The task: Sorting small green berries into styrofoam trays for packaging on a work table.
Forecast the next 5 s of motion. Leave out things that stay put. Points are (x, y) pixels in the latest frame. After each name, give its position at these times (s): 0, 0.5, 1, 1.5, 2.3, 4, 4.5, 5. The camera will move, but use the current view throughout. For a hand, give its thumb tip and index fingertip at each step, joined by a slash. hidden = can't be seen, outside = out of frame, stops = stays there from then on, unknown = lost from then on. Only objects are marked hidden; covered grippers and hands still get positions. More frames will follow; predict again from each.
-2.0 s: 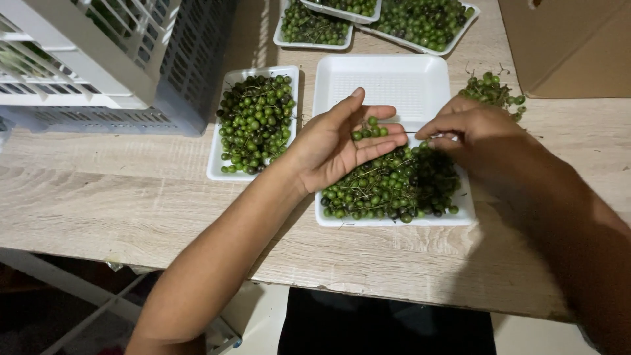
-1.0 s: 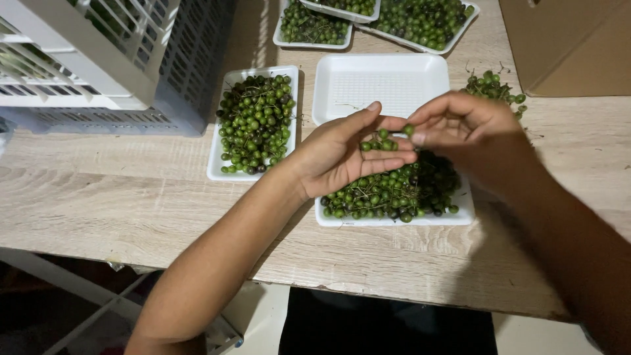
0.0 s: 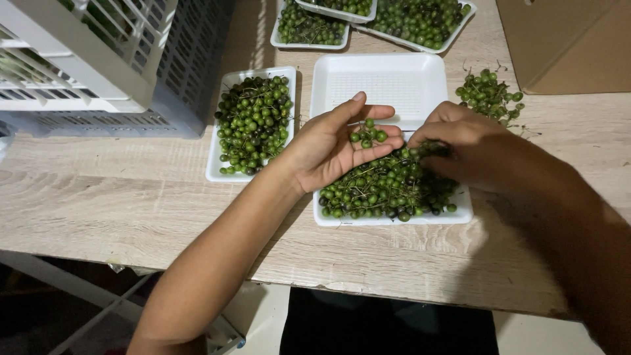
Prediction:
handful of green berries: (368, 135) (368, 136) (369, 135) (368, 136) (368, 137) (356, 107) (358, 106) (358, 119)
left hand: (365, 96)/(393, 115) (365, 97)/(392, 115) (364, 98)/(392, 116) (364, 99)/(393, 115) (364, 98)/(393, 116) (308, 64)/(365, 79) (316, 64)/(369, 79) (368, 98)/(374, 98)
right hand: (426, 163)/(410, 153) (432, 174)/(416, 166) (427, 154)/(413, 146) (433, 136)/(416, 125) (435, 130)/(429, 133) unknown

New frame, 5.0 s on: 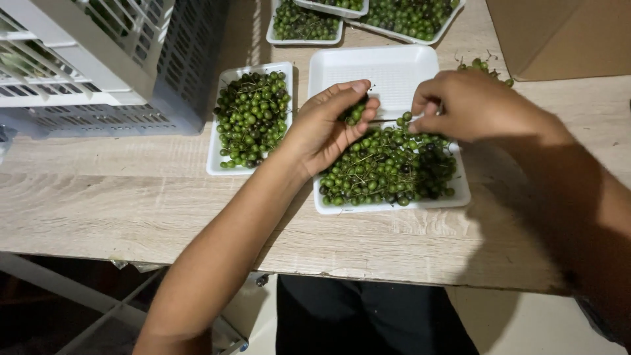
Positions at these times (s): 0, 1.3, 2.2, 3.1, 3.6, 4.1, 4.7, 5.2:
handful of green berries: (354, 110) (374, 133) (338, 108) stops
left hand: (363, 89)/(368, 89) (368, 91)/(401, 125) (336, 72)/(358, 97) stops
right hand: (411, 126)/(416, 119) (395, 122)/(390, 120) (388, 164)/(362, 143) (415, 133)/(391, 124) (420, 138)/(395, 125) (388, 155)/(369, 145) (412, 118)/(395, 118) (397, 157)/(385, 156)

